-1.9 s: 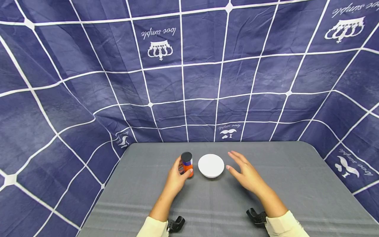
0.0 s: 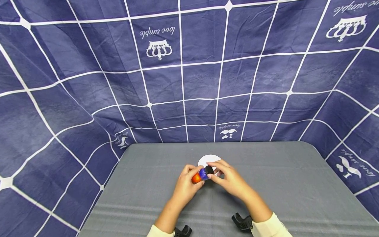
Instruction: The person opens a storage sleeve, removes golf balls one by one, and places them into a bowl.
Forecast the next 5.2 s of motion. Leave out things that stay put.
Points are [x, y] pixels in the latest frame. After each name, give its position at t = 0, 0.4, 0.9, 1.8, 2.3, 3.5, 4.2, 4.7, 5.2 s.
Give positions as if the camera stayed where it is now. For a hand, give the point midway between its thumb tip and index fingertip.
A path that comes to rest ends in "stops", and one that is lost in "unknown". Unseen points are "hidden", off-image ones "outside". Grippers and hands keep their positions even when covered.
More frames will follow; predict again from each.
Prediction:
clear plastic storage sleeve: [201, 176] [200, 177] [198, 177] [199, 178] [196, 175] [186, 171] stops
black round cap: [209, 171] [209, 173] [210, 174] [210, 172] [212, 170] [227, 162] [234, 165] [238, 169] [238, 171]
blue golf ball: [203, 174] [203, 176] [201, 176] [202, 176] [199, 172] [186, 163] stops
orange golf ball: [197, 178] [197, 179] [194, 179] [195, 179] [194, 176] [185, 171] stops
left hand: [202, 177] [202, 178] [199, 179] [202, 179] [198, 176] [184, 166] [184, 169] [185, 173] [184, 173]
right hand: [206, 172] [205, 176] [206, 176] [206, 176] [208, 173] [223, 165] [232, 167] [235, 171] [235, 174]

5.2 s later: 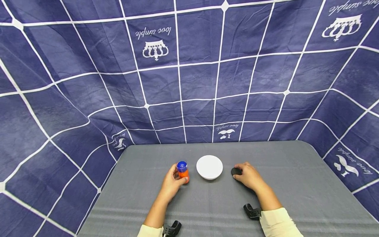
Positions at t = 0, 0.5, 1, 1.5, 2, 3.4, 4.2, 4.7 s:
clear plastic storage sleeve: [183, 172] [183, 172] [182, 172] [185, 171] [188, 171] [199, 176] stops
blue golf ball: [182, 167] [182, 167] [182, 165] [186, 162] [192, 165] [204, 175] [209, 176] [209, 176]
orange golf ball: [183, 173] [183, 173] [182, 172] [184, 170] [187, 171] [195, 178] stops
left hand: [182, 174] [182, 174] [182, 172] [184, 170] [190, 172] [195, 178] stops
right hand: [234, 174] [234, 175] [233, 173] [229, 163] [221, 164] [208, 177] stops

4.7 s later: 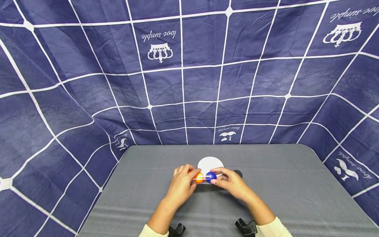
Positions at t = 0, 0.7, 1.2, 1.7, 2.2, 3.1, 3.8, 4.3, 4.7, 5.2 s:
clear plastic storage sleeve: [198, 177] [196, 177] [193, 175] [191, 172] [191, 172] [190, 172] [190, 172] [190, 172] [192, 172] [194, 172]
blue golf ball: [210, 177] [211, 174] [212, 169] [210, 170] [207, 169] stops
orange golf ball: [199, 178] [193, 178] [191, 177] [190, 175] [190, 174] [189, 174] [189, 174] [190, 173] stops
left hand: [196, 179] [196, 180] [193, 178] [191, 175] [190, 175] [189, 175] [190, 176] [190, 175] [191, 175] [193, 174]
right hand: [210, 180] [209, 176] [210, 172] [208, 172] [204, 172] [203, 173] [203, 172] [204, 166] [208, 165] [210, 167]

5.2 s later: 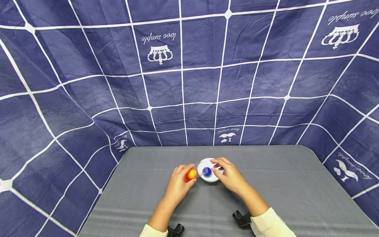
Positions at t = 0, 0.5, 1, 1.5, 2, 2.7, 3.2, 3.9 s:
orange golf ball: [192, 174] [193, 174] [193, 174] [194, 173] [194, 172] [210, 175] [210, 175] [210, 172]
orange golf ball: [187, 178] hidden hidden hidden hidden [200, 175] [199, 175] hidden
right hand: [210, 168] [210, 170] [207, 175] [207, 176] [207, 177] [208, 178] [208, 178] [209, 175]

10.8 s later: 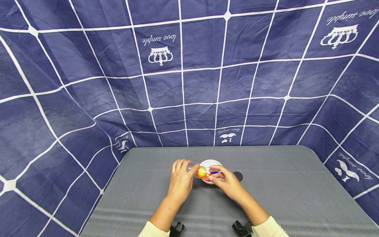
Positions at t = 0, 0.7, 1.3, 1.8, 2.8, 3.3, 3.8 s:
clear plastic storage sleeve: [196, 171] [196, 172] [196, 173] [196, 173] [194, 172] [190, 171] [188, 170]
orange golf ball: [201, 172] [211, 174] [211, 172] [211, 170] [214, 168] [215, 169] [216, 171]

